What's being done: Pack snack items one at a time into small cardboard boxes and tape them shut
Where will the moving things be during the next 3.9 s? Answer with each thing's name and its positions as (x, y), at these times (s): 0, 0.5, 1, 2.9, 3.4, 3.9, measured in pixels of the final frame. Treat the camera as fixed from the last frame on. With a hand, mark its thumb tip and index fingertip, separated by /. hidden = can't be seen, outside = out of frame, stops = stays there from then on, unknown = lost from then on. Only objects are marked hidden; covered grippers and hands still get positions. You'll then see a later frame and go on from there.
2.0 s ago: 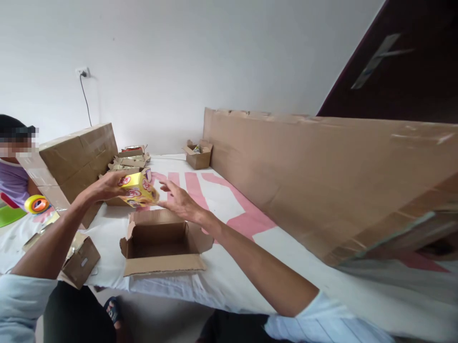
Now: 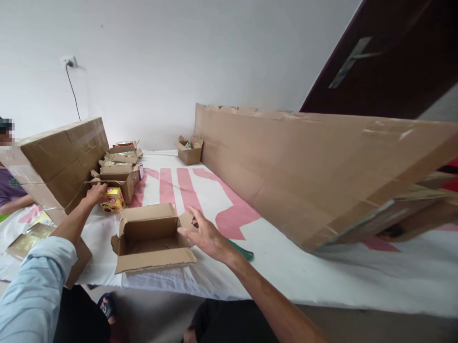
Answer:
open empty cardboard box: (152, 239) (141, 235) (117, 209) (101, 203) stops
cardboard box with shiny taped top: (50, 248) (50, 248) (50, 248) (50, 248) (50, 248) (71, 247)
left hand: (110, 200)/(109, 190) (111, 194)/(109, 191) (107, 188)/(104, 190) unknown
right hand: (178, 228)/(184, 207) (172, 223)/(164, 216) (144, 202)/(140, 201) (140, 294)/(131, 270) (119, 309)/(113, 280) (119, 308)/(113, 282)

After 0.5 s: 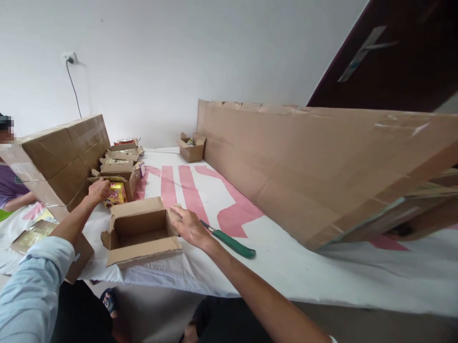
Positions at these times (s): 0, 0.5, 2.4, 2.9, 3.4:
open empty cardboard box: (142, 232) (118, 206) (102, 200) stops
cardboard box with shiny taped top: (57, 245) (57, 245) (57, 245) (57, 245) (72, 243)
right hand: (173, 220)/(165, 213) (145, 199)/(141, 198) (141, 289)/(132, 266) (121, 303)/(115, 275) (120, 302)/(114, 277)

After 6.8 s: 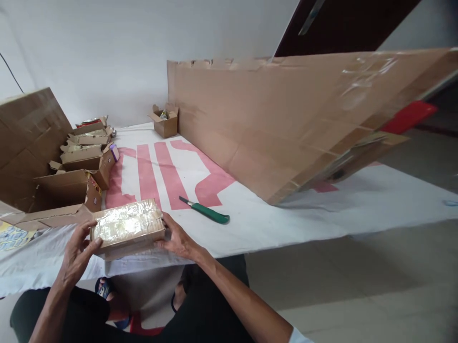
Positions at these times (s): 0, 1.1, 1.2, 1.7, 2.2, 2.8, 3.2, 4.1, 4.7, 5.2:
cardboard box with shiny taped top: (129, 229) (136, 230) (135, 230) (134, 229) (137, 229) stops
green utility knife: (206, 211) (206, 211) (206, 211) (206, 211) (199, 211) (127, 220) (118, 220) (116, 213) (116, 212) (122, 213)
left hand: (100, 236)/(97, 224) (94, 237)/(96, 231) (97, 236)/(96, 233) (97, 235)/(99, 233) (100, 240)/(102, 232) (102, 245)/(104, 232) (101, 246)/(103, 232) (99, 239)/(102, 229) (97, 240)/(99, 235) (99, 242)/(102, 232)
right hand: (154, 244)/(152, 210) (153, 234)/(154, 209) (153, 234)/(153, 211) (155, 234)/(152, 210) (205, 215)/(200, 210) (137, 217)/(136, 221) (129, 219)/(125, 222) (124, 208)/(134, 213) (127, 208)/(138, 215) (133, 210)/(137, 220)

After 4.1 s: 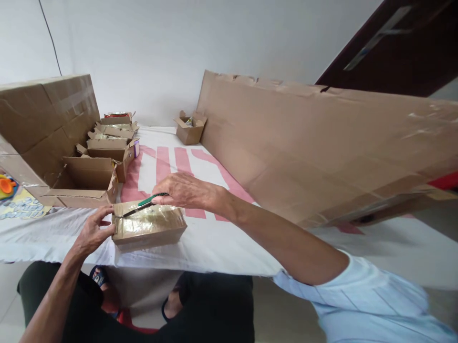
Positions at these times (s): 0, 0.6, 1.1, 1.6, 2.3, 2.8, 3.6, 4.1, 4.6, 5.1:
green utility knife: (147, 202) (149, 201) (153, 204) (156, 206) (190, 197) (211, 191) (214, 226) stops
left hand: (117, 224)/(120, 215) (115, 225)/(117, 220) (116, 227)/(120, 218) (114, 227)/(121, 218) (120, 229)/(124, 213) (122, 228)/(125, 212) (125, 228)/(119, 200) (129, 228)/(121, 201) (135, 219)/(127, 203) (126, 218)/(134, 206)
right hand: (151, 200)/(159, 206) (155, 200)/(165, 209) (160, 203)/(162, 214) (164, 204)/(172, 213) unknown

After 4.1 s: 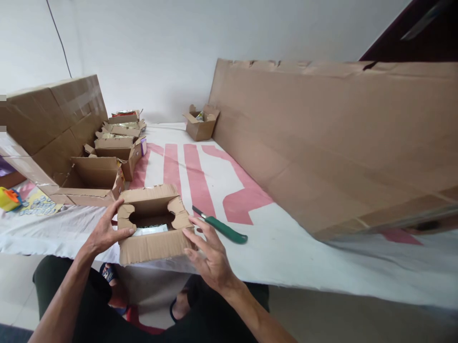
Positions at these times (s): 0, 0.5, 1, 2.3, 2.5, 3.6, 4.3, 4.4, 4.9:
white and green drink carton: (151, 230) (151, 230) (151, 230) (151, 230) (151, 230) (145, 235) (160, 196) (152, 195) (143, 178)
left hand: (132, 227)/(126, 200) (139, 219)/(131, 202) (130, 217)/(138, 205) (114, 216)/(114, 205) (113, 220)/(113, 213) (139, 246)/(124, 208) (139, 221)/(129, 198) (147, 210)/(143, 192) (140, 186)/(143, 164)
right hand: (187, 248)/(180, 231) (168, 224)/(161, 227) (172, 219)/(173, 219) (180, 208)/(176, 207) (184, 204)/(177, 195) (160, 242)/(157, 235) (169, 206)/(164, 194) (158, 207)/(158, 192) (147, 194)/(147, 179)

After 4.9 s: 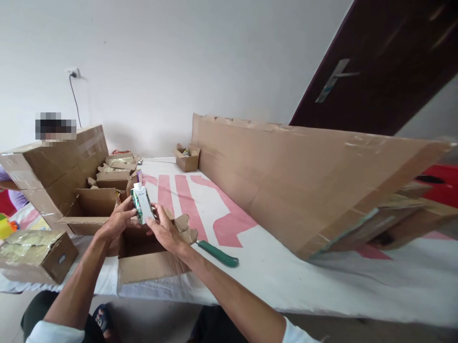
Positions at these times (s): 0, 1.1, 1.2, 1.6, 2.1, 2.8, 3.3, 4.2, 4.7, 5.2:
open empty cardboard box: (93, 210) (93, 210) (93, 210) (93, 210) (93, 210) (93, 210) (95, 211) (97, 204) (103, 197) (106, 194)
white and green drink carton: (142, 204) (146, 202) (145, 202) (146, 201) (148, 204) (158, 223) (211, 209) (201, 207) (202, 207) hidden
left hand: (140, 211)/(142, 193) (144, 207)/(144, 190) (144, 206)/(143, 191) (142, 206)/(142, 188) (143, 209)/(144, 190) (141, 230)/(146, 211) (103, 230)/(95, 237) (101, 217)/(100, 223) (106, 208)/(106, 213) (111, 203)/(110, 210)
right hand: (146, 218)/(145, 206) (145, 216)/(147, 199) (145, 216)/(147, 199) (146, 216)/(148, 198) (147, 221)/(152, 201) (152, 233)/(153, 219) (204, 216)/(206, 207) (197, 213)/(194, 207) (199, 213)/(195, 208) unknown

